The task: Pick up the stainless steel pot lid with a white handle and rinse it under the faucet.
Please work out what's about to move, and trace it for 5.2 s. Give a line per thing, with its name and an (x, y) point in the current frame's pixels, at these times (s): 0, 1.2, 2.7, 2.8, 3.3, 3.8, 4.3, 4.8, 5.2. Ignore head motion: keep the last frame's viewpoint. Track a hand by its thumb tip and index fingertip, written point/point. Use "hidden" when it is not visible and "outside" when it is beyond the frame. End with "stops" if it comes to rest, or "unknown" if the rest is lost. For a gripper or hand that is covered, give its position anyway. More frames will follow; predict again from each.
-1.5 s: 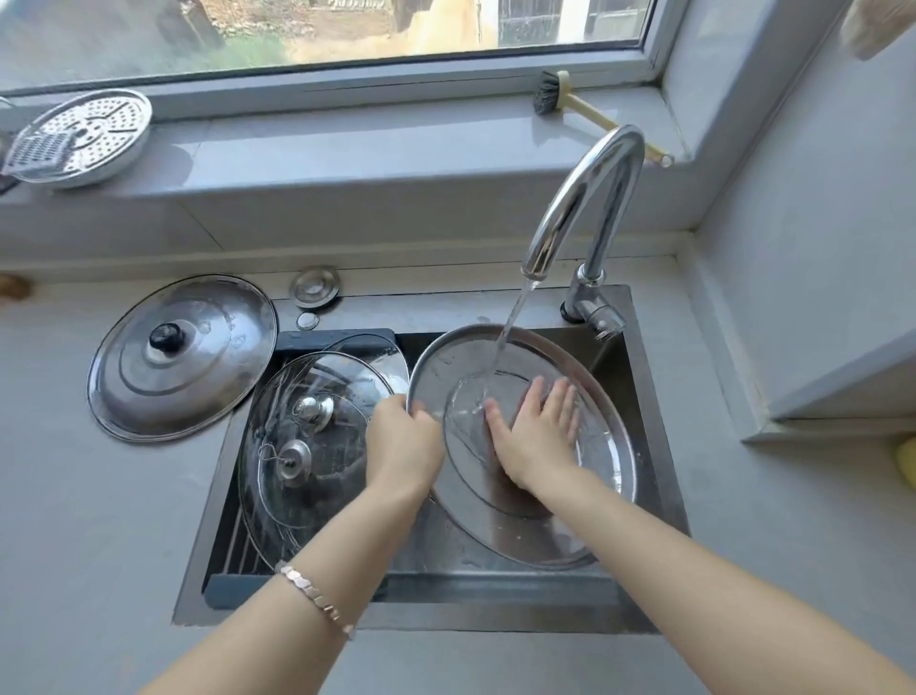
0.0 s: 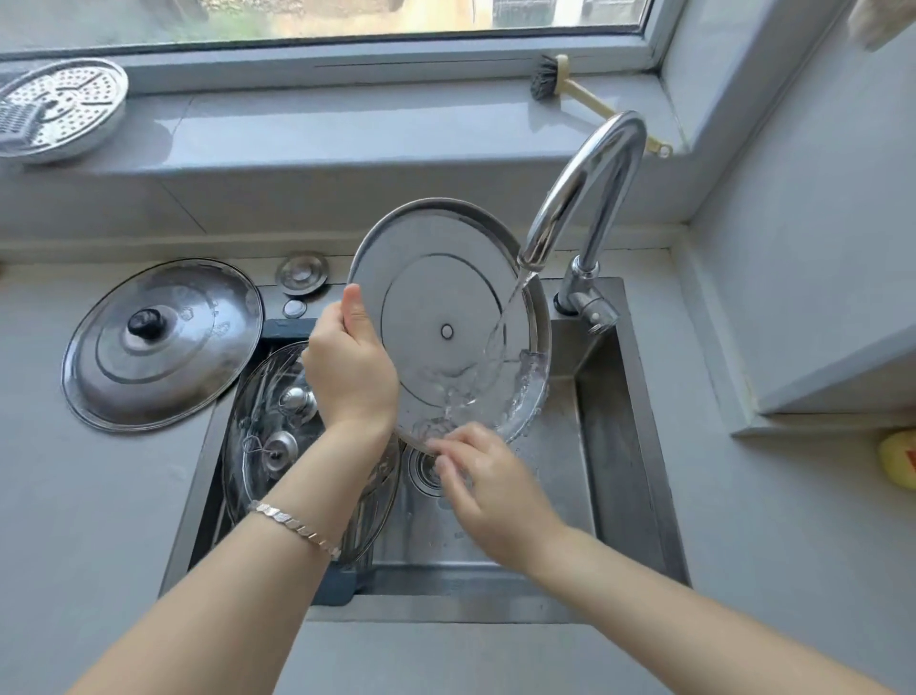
stainless steel pot lid with white knob: (449, 327) (521, 389) (526, 391) (516, 415) (522, 436) (525, 411) (511, 347) (432, 418) (516, 381)
left hand: (344, 281)/(365, 339) (379, 366)/(412, 415) (420, 382)/(433, 355) (434, 371)/(433, 321) (479, 401)/(464, 453) (414, 399)/(441, 408) (390, 340)/(424, 360) (427, 325)/(396, 356) (538, 311)/(517, 335)
right hand: (437, 453)/(425, 444) (430, 339)/(459, 286) (627, 339)/(614, 331) (603, 381)/(585, 379) (610, 377)/(608, 415) (598, 324)/(591, 350) (619, 295)/(601, 308) (498, 433)/(491, 447) (583, 375)/(591, 355)

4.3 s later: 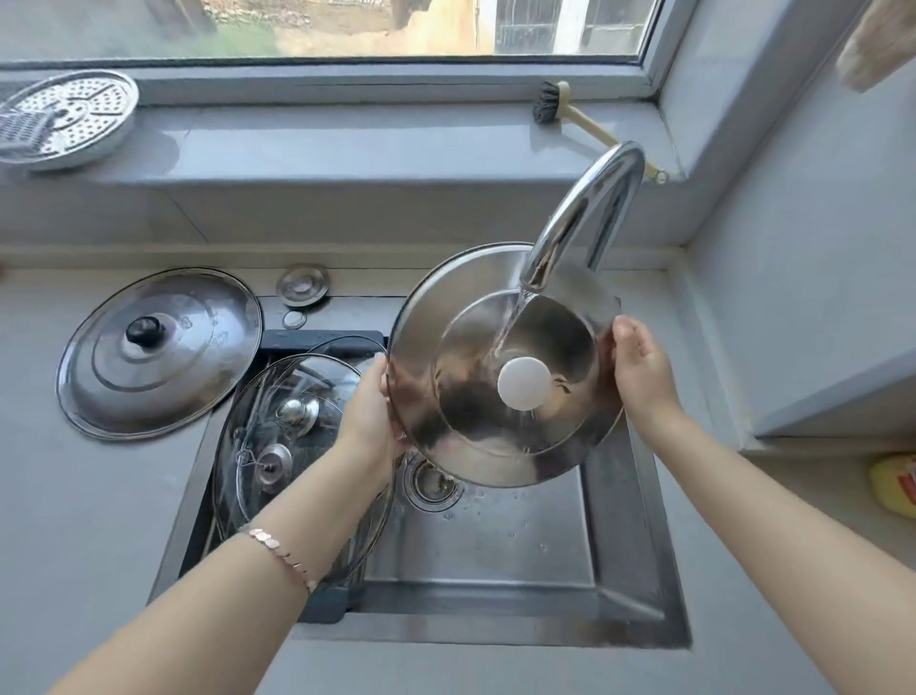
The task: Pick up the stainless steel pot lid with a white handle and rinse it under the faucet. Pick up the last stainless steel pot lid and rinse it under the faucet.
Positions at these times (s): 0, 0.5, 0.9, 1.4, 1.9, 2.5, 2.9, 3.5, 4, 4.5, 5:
stainless steel pot lid with white knob: (510, 365) (429, 435) (512, 402) (450, 422) (446, 457) (497, 485) (397, 455) (278, 409) (292, 395) (273, 397) (288, 395)
large stainless steel pot lid with black knob: (160, 353) (160, 353) (160, 353) (160, 353) (160, 353) (160, 353) (160, 353) (160, 353) (160, 353) (151, 355) (92, 307)
left hand: (390, 355)/(423, 376) (427, 342)/(396, 373) (536, 331)/(516, 354) (455, 344)/(427, 369) (456, 372)/(428, 406) (344, 474)/(353, 470) (208, 493)/(225, 482) (122, 477)/(144, 465) (138, 444)/(152, 435) (148, 330)/(158, 321) (68, 271)/(64, 266)
right hand: (616, 316)/(598, 329) (494, 449)/(487, 463) (579, 393)/(587, 374) (562, 350)/(565, 328) (485, 453)/(487, 433) (517, 473)/(528, 461) (350, 427)/(374, 378) (240, 384)/(237, 385) (221, 369)/(261, 343) (223, 322)/(236, 316) (217, 297)/(220, 317)

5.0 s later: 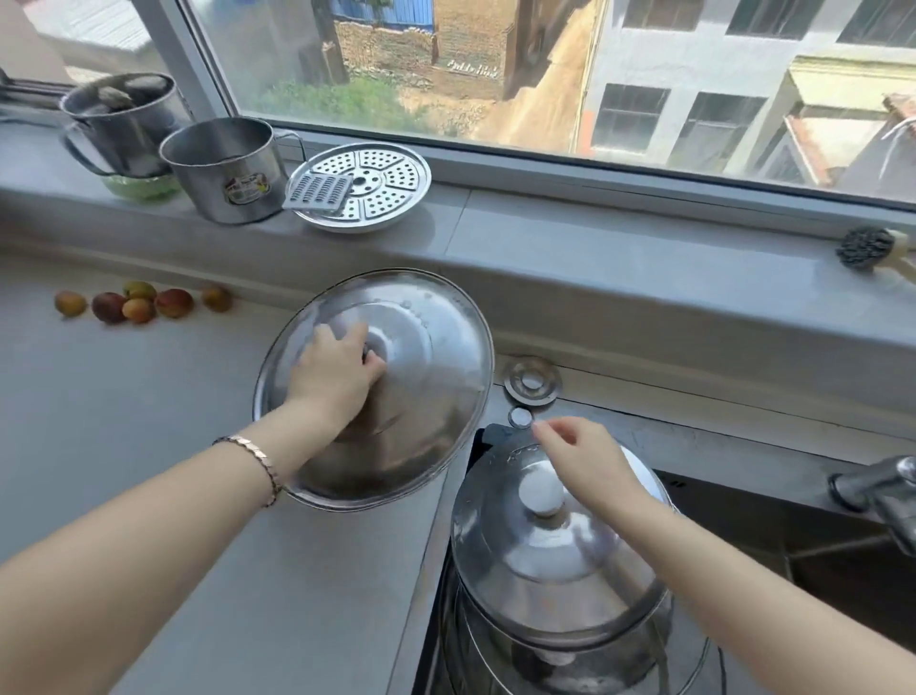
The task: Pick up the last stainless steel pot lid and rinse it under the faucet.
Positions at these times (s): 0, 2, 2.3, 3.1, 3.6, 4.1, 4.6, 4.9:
large stainless steel pot lid with black knob: (374, 387) (874, 654) (876, 650) (873, 654) (898, 669) outside outside (874, 671)
chrome faucet handle: (903, 524) outside outside outside stops
left hand: (372, 352)/(359, 341) (751, 517)/(787, 580) (748, 515)/(787, 580) (743, 538)/(784, 592) (787, 556)/(820, 639) (833, 562)/(853, 630) (812, 555)/(876, 612) (891, 589)/(904, 685)
right hand: (534, 419)/(527, 439) outside/(901, 568) outside/(902, 581) (902, 605)/outside outside/(876, 516) (865, 534)/(854, 469) (880, 675)/(799, 550) (866, 479)/(824, 505)

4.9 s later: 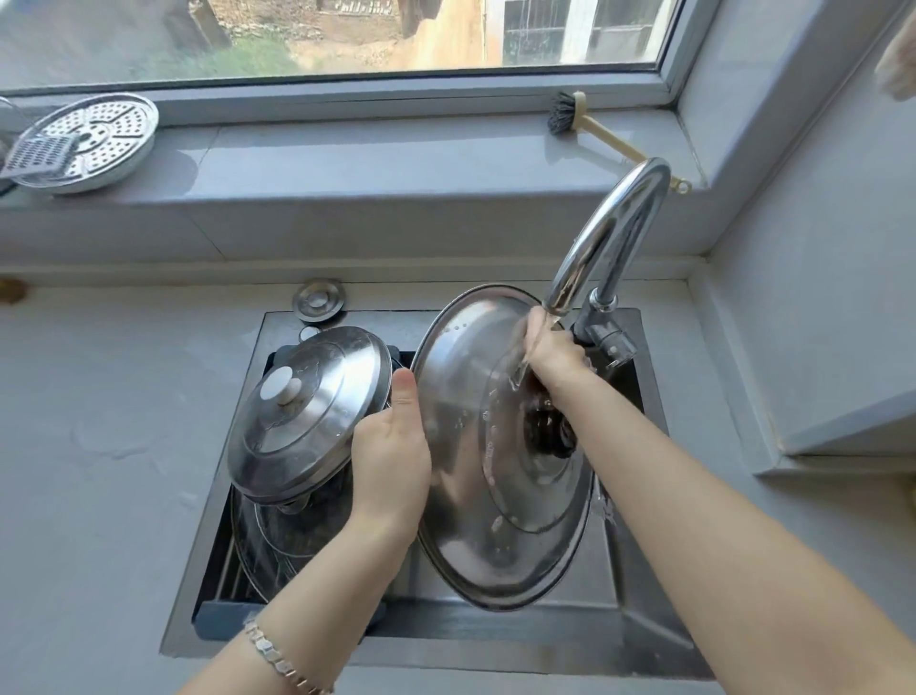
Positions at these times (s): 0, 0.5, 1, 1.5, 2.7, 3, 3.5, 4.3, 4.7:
large stainless steel pot lid with black knob: (504, 444) (509, 448) (509, 442) (475, 380) (464, 387) (511, 464) (534, 490) (486, 475) (563, 469)
left hand: (400, 362)/(423, 429) (390, 372)/(430, 413) (411, 362)/(426, 430) (339, 335)/(396, 365) (318, 360)/(367, 382) (358, 369)/(403, 404) (397, 393)/(437, 423) (406, 388)/(413, 432) (510, 377)/(537, 410)
right hand: (520, 306)/(531, 341) (439, 353)/(463, 308) (521, 310)/(542, 328) (414, 453)/(399, 400) (531, 392)/(561, 363) (538, 339)/(524, 316) (405, 453)/(397, 392) (553, 410)/(572, 446) (572, 427)/(548, 397)

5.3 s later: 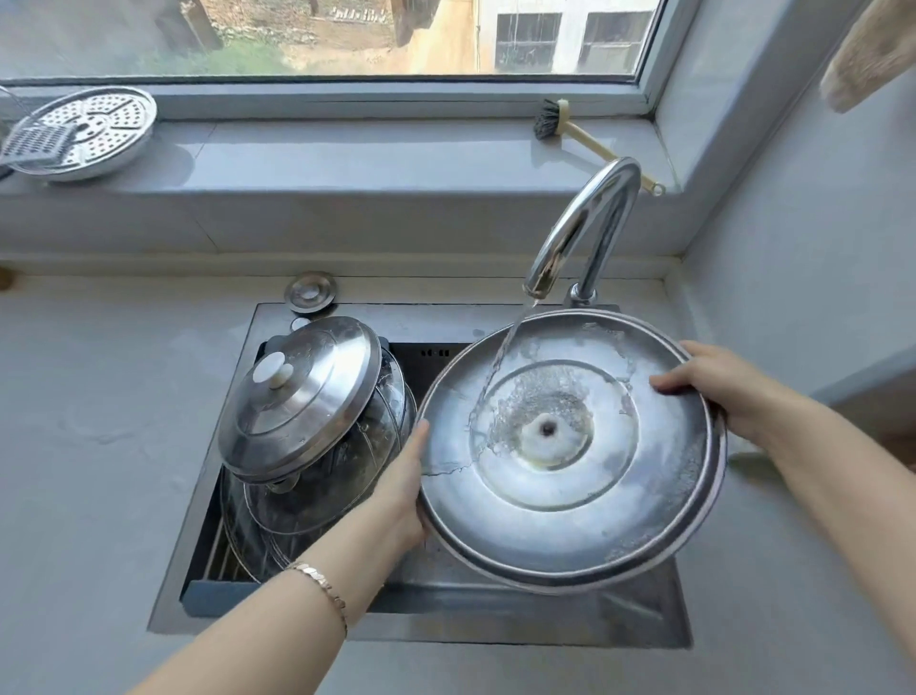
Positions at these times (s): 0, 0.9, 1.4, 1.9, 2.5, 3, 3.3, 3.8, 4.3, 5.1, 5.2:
large stainless steel pot lid with black knob: (568, 447) (528, 437) (512, 451) (449, 412) (503, 456) (515, 454) (482, 447) (497, 433) (476, 370) (434, 375) (438, 411)
left hand: (432, 419)/(472, 446) (392, 380)/(396, 427) (378, 383)/(374, 437) (386, 315)/(362, 378) (400, 360)/(398, 407) (409, 359)/(402, 408) (384, 350)/(359, 407) (397, 350)/(376, 410) (363, 331)/(354, 399) (352, 323)/(338, 392) (351, 338)/(337, 402)
right hand: (654, 390)/(646, 373) (432, 412)/(449, 359) (412, 458)/(414, 385) (498, 450)/(529, 418) (472, 382)/(496, 329) (400, 392)/(406, 326) (492, 356)/(521, 319) (471, 335)/(510, 302) (446, 355)/(473, 298) (518, 439)/(523, 417) (564, 438)/(557, 442)

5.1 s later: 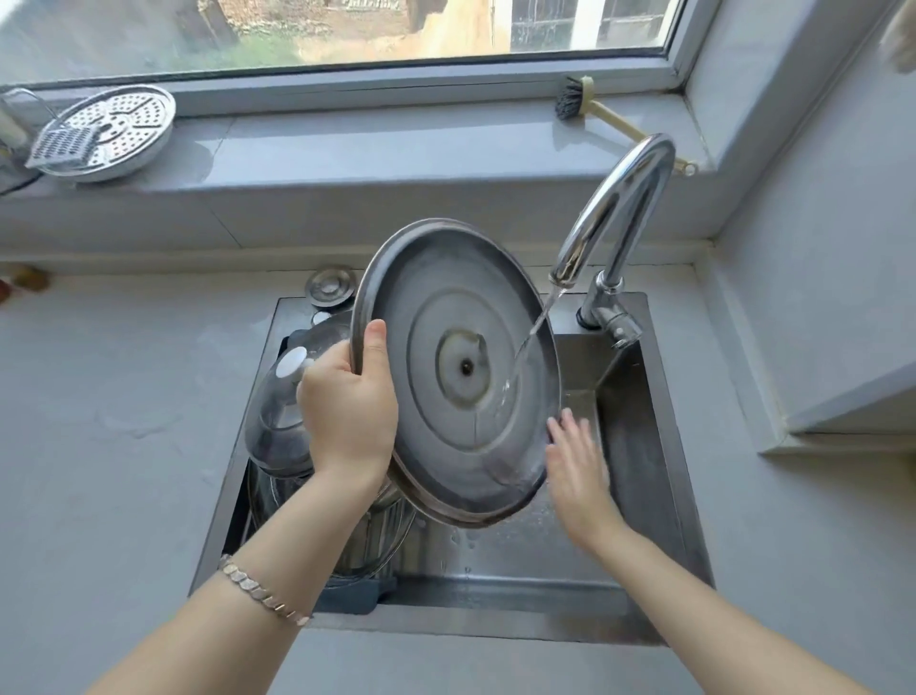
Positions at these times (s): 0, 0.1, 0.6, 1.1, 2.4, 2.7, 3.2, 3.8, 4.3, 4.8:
large stainless steel pot lid with black knob: (458, 371) (462, 407) (561, 456) (593, 483) (565, 446) (641, 452) (499, 436) (500, 392) (505, 420) (488, 415)
left hand: (373, 318)/(361, 390) (372, 334)/(359, 399) (419, 438)/(437, 463) (472, 503)/(493, 512) (532, 382)/(540, 410) (477, 393)/(489, 430) (348, 322)/(365, 353) (338, 373)/(358, 390) (390, 316)/(410, 350) (453, 302)/(444, 347)
right hand: (544, 434)/(548, 411) (591, 432)/(583, 436) (678, 389)/(687, 422) (693, 397)/(697, 406) (538, 454)/(540, 449) (686, 358)/(688, 367) (612, 419)/(589, 432) (616, 306)/(626, 344) (606, 429)/(605, 442) (589, 344)/(592, 337)

